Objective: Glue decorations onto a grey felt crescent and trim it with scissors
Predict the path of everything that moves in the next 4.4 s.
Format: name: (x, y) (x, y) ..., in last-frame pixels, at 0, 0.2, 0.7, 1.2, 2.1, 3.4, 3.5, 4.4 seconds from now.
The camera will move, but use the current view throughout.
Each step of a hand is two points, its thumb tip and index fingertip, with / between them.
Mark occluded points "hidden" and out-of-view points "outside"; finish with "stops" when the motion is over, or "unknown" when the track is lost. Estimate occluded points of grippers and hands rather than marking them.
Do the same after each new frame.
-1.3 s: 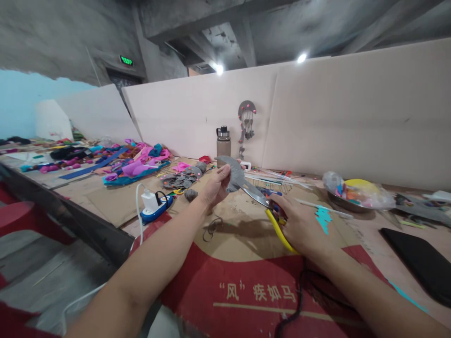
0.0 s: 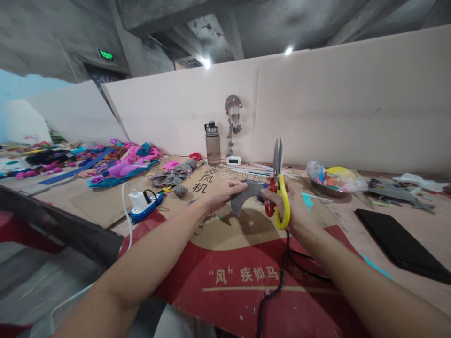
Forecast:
grey felt crescent: (247, 191) (246, 191) (253, 186) (260, 179) (251, 185) (248, 187) (248, 188) (223, 165)
scissors with yellow and red handles: (278, 182) (280, 181) (293, 178) (284, 181) (271, 186) (262, 190) stops
right hand: (260, 189)/(267, 180) (260, 188)/(270, 179) (269, 182)/(279, 177) unknown

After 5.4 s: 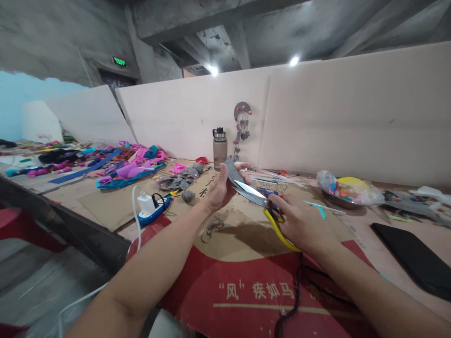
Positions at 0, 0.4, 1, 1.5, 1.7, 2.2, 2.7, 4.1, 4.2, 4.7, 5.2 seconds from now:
grey felt crescent: (233, 174) (234, 173) (232, 173) (232, 172) (232, 172) (233, 173) (233, 175) (234, 178) (235, 179) (236, 179) (250, 192)
scissors with yellow and red handles: (268, 205) (268, 204) (268, 203) (267, 201) (267, 203) (266, 204) (265, 205) (271, 199) (276, 198) (270, 200) (293, 188)
left hand: (224, 161)/(248, 166) (224, 163)/(244, 169) (222, 160)/(239, 170) (220, 158)/(241, 165) (222, 159)/(242, 166) (223, 161)/(242, 170) (227, 162)/(239, 173) (230, 163)/(237, 173) (231, 163)/(238, 173) (234, 166)/(239, 171) (252, 180)/(251, 182)
right hand: (273, 209)/(268, 202) (277, 208)/(270, 201) (280, 209)/(271, 202) (280, 209)/(269, 196) (279, 209)/(268, 198) (273, 208)/(268, 201) (275, 210)/(269, 203) (284, 205)/(273, 198) (285, 203)/(275, 194) (280, 207)/(272, 198) (276, 193)/(278, 186)

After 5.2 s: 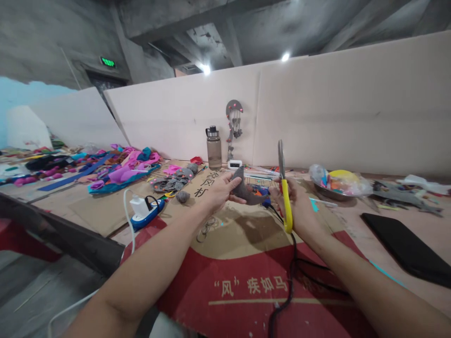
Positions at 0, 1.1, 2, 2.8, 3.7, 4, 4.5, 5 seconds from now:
grey felt crescent: (242, 190) (232, 187) (232, 188) (235, 182) (253, 204) (243, 193) (246, 198) (244, 197)
scissors with yellow and red handles: (284, 183) (268, 195) (265, 196) (271, 190) (280, 184) (268, 193) stops
right hand: (267, 189)/(270, 183) (278, 199)/(271, 189) (274, 201)/(269, 195) (264, 197)/(265, 189) (264, 196)/(267, 182) (273, 202)/(268, 188) stops

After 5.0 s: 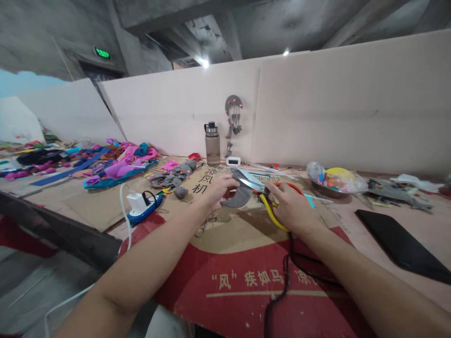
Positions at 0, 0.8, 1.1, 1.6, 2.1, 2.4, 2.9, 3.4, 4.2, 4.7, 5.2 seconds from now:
grey felt crescent: (243, 192) (240, 191) (239, 190) (234, 186) (238, 186) stops
left hand: (240, 186)/(238, 183) (237, 184)/(235, 182) (237, 183)/(234, 182) (233, 180)/(229, 180) (237, 183)/(235, 181) (235, 180)/(233, 180) (237, 180)/(235, 179) (236, 180)/(233, 181) (237, 178)/(231, 181) (237, 180)/(232, 182) (234, 179)/(229, 180)
right hand: (271, 196)/(265, 185) (275, 197)/(266, 184) (274, 197)/(265, 185) (274, 198)/(268, 187) (270, 198)/(267, 188) (270, 198)/(265, 187) (268, 199)/(266, 192) (272, 200)/(267, 194) (274, 201)/(267, 192) (272, 203)/(266, 196) (272, 200)/(266, 188)

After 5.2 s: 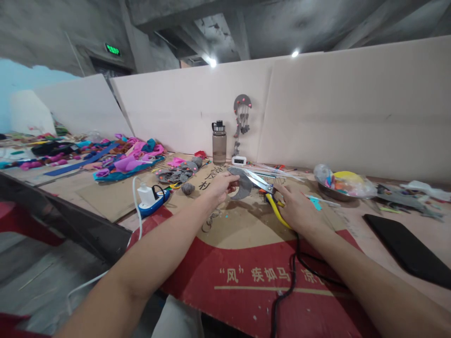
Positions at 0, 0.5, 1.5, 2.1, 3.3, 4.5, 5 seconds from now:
right hand: (278, 200)/(273, 188) (279, 202)/(273, 195) (276, 200)/(272, 191) (280, 201)/(274, 193) (277, 204)/(272, 196) stops

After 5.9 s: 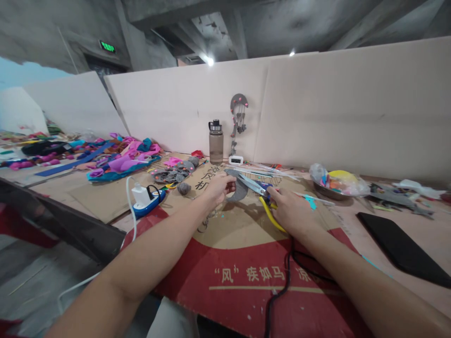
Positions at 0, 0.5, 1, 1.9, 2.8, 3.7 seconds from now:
grey felt crescent: (240, 187) (239, 186) (240, 182) (252, 182) (236, 167) (256, 180)
scissors with yellow and red handles: (264, 193) (265, 194) (265, 193) (277, 179) (262, 189) (280, 182)
left hand: (236, 180)/(232, 180) (234, 181)/(232, 180) (235, 178)/(233, 177) (259, 185)/(254, 183) (243, 173)/(243, 171) (261, 188)/(256, 189)
right hand: (277, 204)/(268, 192) (276, 202)/(269, 194) (274, 201)/(269, 197) (261, 192)/(266, 181) (260, 200)/(266, 187) (261, 192)/(269, 180)

